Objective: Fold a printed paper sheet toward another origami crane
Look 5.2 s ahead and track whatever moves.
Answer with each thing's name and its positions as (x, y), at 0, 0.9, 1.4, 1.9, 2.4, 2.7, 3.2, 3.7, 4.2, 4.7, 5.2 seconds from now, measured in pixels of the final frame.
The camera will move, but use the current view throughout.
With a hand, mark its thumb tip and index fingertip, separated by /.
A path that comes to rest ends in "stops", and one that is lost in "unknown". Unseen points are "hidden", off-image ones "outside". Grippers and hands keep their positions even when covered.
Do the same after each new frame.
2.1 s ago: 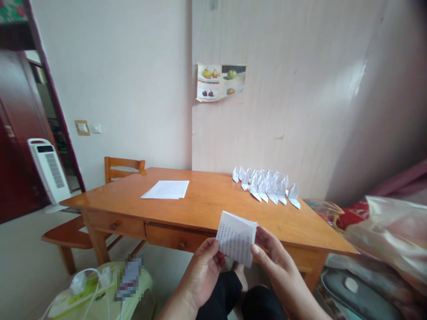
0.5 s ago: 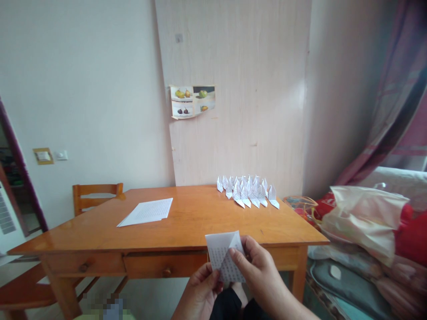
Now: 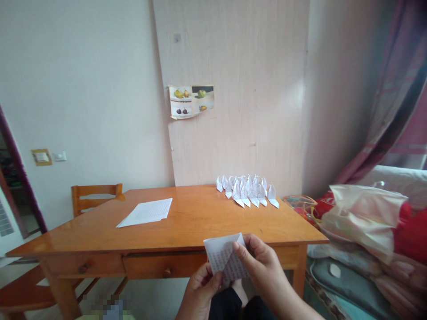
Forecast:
folded printed white paper: (226, 257) (230, 261) (231, 263) (235, 264) (238, 258) (240, 252) (239, 254) (242, 251) (237, 255) (231, 254) (222, 253)
left hand: (224, 275)/(224, 273) (225, 281)/(228, 272) (225, 281)/(229, 271) (226, 283)/(229, 281) (228, 278)/(228, 275) (231, 285)/(229, 282) (224, 276)/(224, 292) (228, 281)/(226, 281) (225, 275)/(226, 276) (214, 265)/(217, 267) (198, 255)/(201, 262)
right hand: (236, 244)/(234, 251) (240, 241)/(238, 253) (240, 240)/(240, 252) (243, 238)/(245, 251) (248, 233)/(248, 241) (251, 231)/(252, 236) (251, 232)/(253, 237) (251, 235)/(251, 236) (246, 241)/(245, 244) (244, 245)/(245, 245) (240, 253)/(247, 236)

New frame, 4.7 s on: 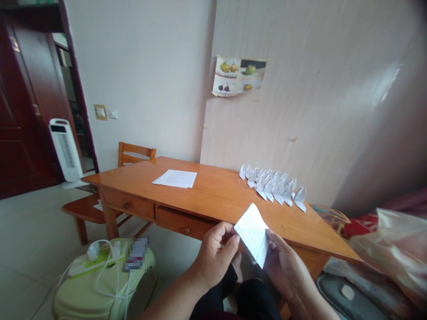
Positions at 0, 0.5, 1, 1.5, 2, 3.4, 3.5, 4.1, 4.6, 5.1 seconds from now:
folded printed white paper: (253, 234) (246, 230) (242, 235) (241, 234) (238, 241) (248, 279) (248, 279) (248, 287) stops
left hand: (239, 237)/(241, 239) (225, 223)/(226, 230) (229, 229)/(228, 236) (228, 229)/(228, 233) (225, 226)/(225, 235) (237, 245)/(236, 254) (237, 244)/(235, 254) (240, 250)/(243, 252) (239, 252)/(239, 256) (240, 246)/(241, 254)
right hand: (265, 231)/(265, 232) (263, 236)/(271, 224) (249, 253)/(245, 223) (256, 247)/(245, 236) (250, 251)/(239, 241) (250, 248)/(249, 256) (250, 249)/(250, 258) (244, 257)/(248, 268) stops

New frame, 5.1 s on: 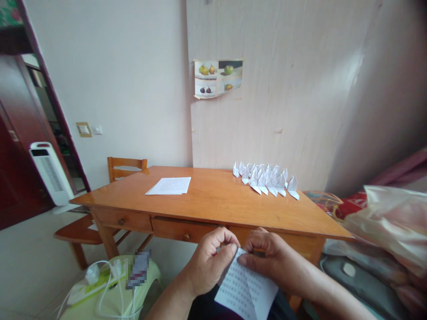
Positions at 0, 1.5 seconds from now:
folded printed white paper: (246, 286) (231, 244)
left hand: (235, 245)/(237, 252) (215, 222)/(213, 228)
right hand: (239, 256)/(248, 265) (250, 230)/(239, 229)

